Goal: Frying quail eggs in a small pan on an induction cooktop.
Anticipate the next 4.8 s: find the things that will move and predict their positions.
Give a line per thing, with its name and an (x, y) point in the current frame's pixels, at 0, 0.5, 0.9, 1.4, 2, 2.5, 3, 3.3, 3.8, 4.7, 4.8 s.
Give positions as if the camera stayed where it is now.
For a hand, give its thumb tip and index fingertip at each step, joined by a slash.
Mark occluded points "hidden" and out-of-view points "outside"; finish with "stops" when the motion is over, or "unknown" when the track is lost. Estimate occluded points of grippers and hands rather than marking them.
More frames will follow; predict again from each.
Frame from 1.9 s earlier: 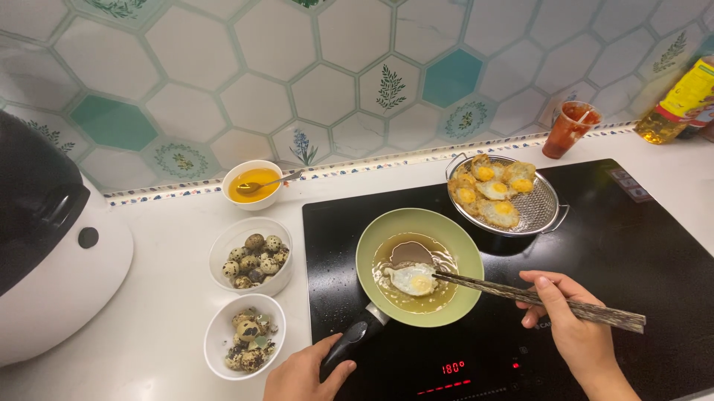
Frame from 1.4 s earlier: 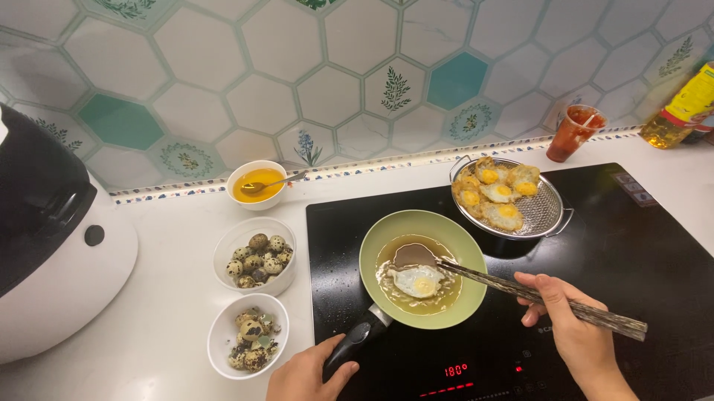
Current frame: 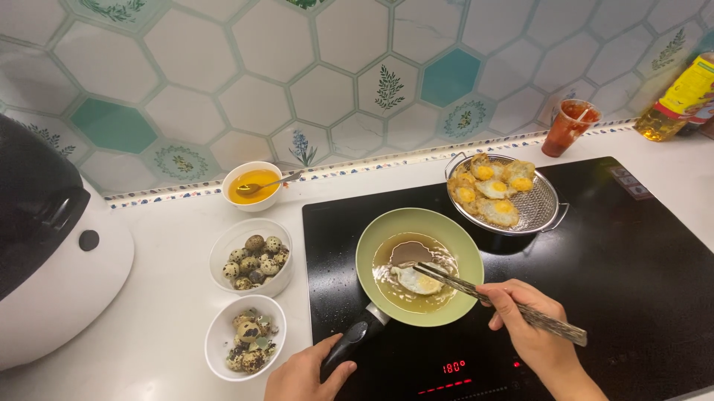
pair of dark wooden chopsticks: (500, 302) (511, 298) (533, 301) (540, 302) (549, 309) (551, 313) (522, 315) (532, 312) (522, 304) (537, 302) (544, 304)
left hand: (351, 367)/(340, 332) (350, 366)/(341, 332) (350, 366)/(342, 331) (350, 367)/(341, 332) (352, 373)/(335, 326) (351, 369)/(339, 335) (351, 371)/(341, 337) (350, 372)/(341, 338) (351, 372)/(341, 339) outside/(476, 380) (477, 398)/(488, 384)
right hand: (491, 292)/(479, 287) (502, 287)/(489, 284) (526, 287)/(511, 290) (538, 285)/(519, 289) (550, 288)/(528, 295) (551, 289)/(531, 301) (516, 296)/(500, 303) (530, 288)/(511, 299) (517, 288)/(500, 293) (536, 284)/(516, 289) (544, 283)/(522, 290)

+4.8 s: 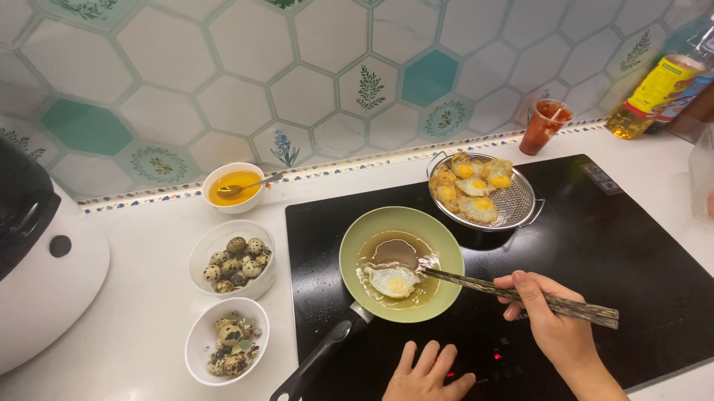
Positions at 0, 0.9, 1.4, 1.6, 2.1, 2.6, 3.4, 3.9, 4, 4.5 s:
pair of dark wooden chopsticks: (520, 295) (487, 300) (443, 298) (466, 291) (477, 298) (432, 312) (440, 327) (448, 326) (449, 327) (454, 324)
left hand: (459, 391)/(470, 377) (330, 379)/(311, 324) (330, 373)/(318, 331) (329, 375)/(321, 332) (334, 377)/(326, 332) stops
right hand: (519, 276)/(499, 283) (488, 283)/(467, 291) (436, 286)/(423, 292) (462, 278)/(445, 283) (469, 289)/(455, 286) (415, 310)/(409, 297) (422, 322)/(420, 320) (435, 315)/(428, 318) (438, 314)/(428, 319) (447, 307)/(431, 314)

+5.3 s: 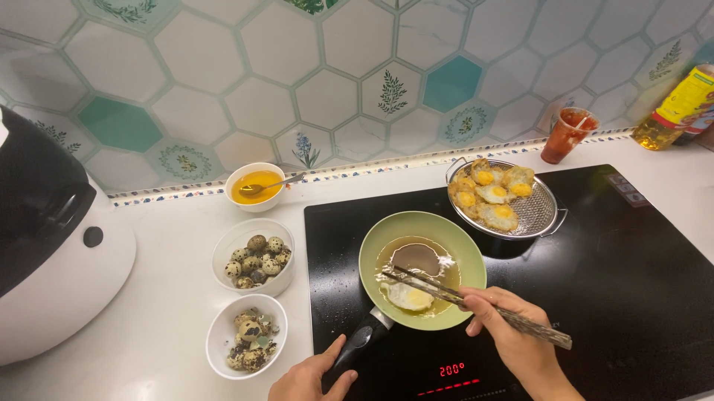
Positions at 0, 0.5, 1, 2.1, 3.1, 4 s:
pair of dark wooden chopsticks: (477, 306) (519, 316) (540, 314) (541, 306) (487, 337) (546, 302)
fried quail egg: (411, 295) (432, 289) (428, 299) (426, 295) (428, 292) (421, 285)
right hand: (471, 302)/(462, 293) (513, 300)/(498, 305) (528, 295)/(518, 301) (538, 282)/(519, 295) (476, 326)/(464, 327) (547, 286)/(529, 289)

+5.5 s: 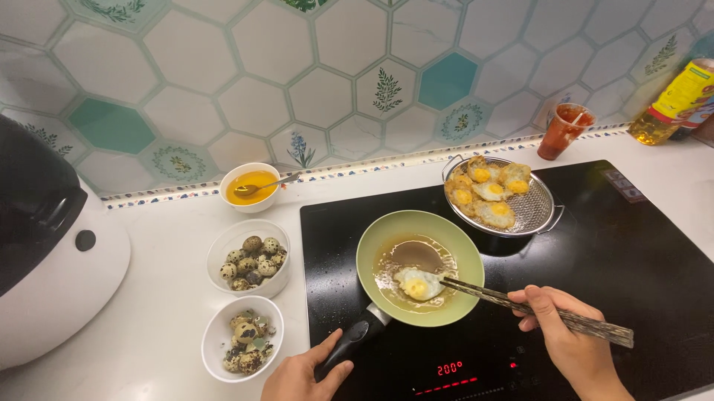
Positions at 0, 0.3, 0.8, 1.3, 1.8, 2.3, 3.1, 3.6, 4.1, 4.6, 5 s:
pair of dark wooden chopsticks: (537, 310) (526, 303) (481, 311) (528, 304) (533, 303) (536, 299) (540, 302) (578, 291) (503, 300) (468, 284) (445, 249)
fried quail egg: (418, 284) (420, 283) (421, 284) (418, 286) (419, 289) (422, 286) (422, 291) (446, 269) (410, 292) (399, 285) (389, 272)
right hand: (532, 292)/(513, 295) (520, 289)/(505, 290) (472, 302)/(459, 300) (518, 296)/(510, 288) (538, 284)/(515, 293) (531, 288)/(522, 287) (551, 279)/(523, 290) (576, 267)/(551, 273) (492, 294)/(482, 286) (461, 279)/(455, 270) (448, 231)/(438, 242)

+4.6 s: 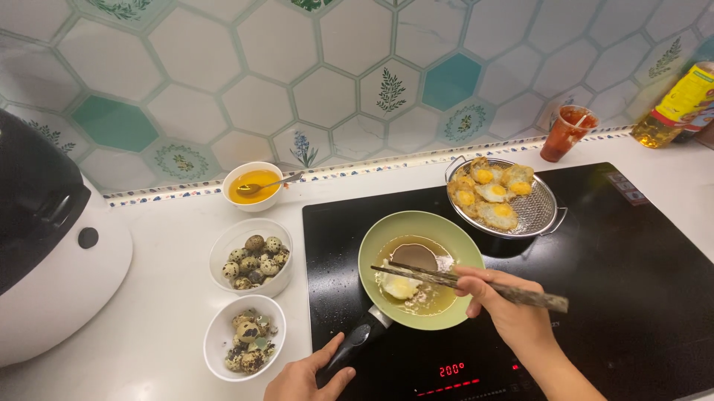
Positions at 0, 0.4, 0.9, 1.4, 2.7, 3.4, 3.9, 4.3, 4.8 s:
pair of dark wooden chopsticks: (470, 285) (447, 250) (466, 219) (484, 222) (486, 228) (479, 234) (497, 241) (491, 273) (503, 271)
fried quail egg: (400, 285) (390, 273) (394, 255) (403, 255) (404, 248) (403, 249) (397, 269) stops
left hand: (348, 376)/(340, 331) (347, 376)/(340, 331) (351, 376)/(340, 331) (402, 269)/(403, 241) (410, 218)/(409, 212) (386, 214)/(387, 209) (397, 236)/(404, 229) (429, 264)/(463, 240) (342, 360)/(337, 324)
right hand: (463, 280)/(456, 271) (450, 232)/(440, 243) (467, 197)/(470, 198) (483, 202)/(480, 206) (481, 223)/(475, 224) (471, 234)/(464, 233) (486, 241)/(481, 227) (465, 271)/(457, 254) (492, 270)/(489, 266)

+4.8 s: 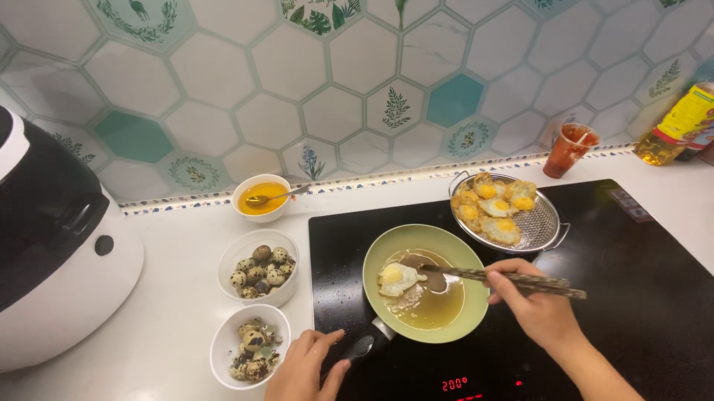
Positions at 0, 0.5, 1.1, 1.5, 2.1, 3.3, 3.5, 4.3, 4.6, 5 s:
pair of dark wooden chopsticks: (503, 280) (533, 295) (512, 320) (537, 306) (541, 304) (483, 336) (497, 322) (540, 300) (512, 303) (547, 306)
fried quail egg: (398, 278) (394, 284) (398, 286) (406, 288) (406, 288) (395, 293) (395, 292) (414, 290) (414, 292) (419, 306)
left hand: (344, 366)/(340, 330) (351, 382)/(334, 343) (346, 382)/(338, 342) outside outside (337, 383)/(328, 349) stops
right hand: (492, 278)/(489, 275) (533, 272)/(518, 289) (498, 311)/(488, 313) (540, 286)/(515, 295) (545, 284)/(519, 293) (466, 339)/(461, 334) (499, 305)/(474, 318) (535, 285)/(516, 285) (506, 293)/(489, 290) (540, 289)/(520, 293)

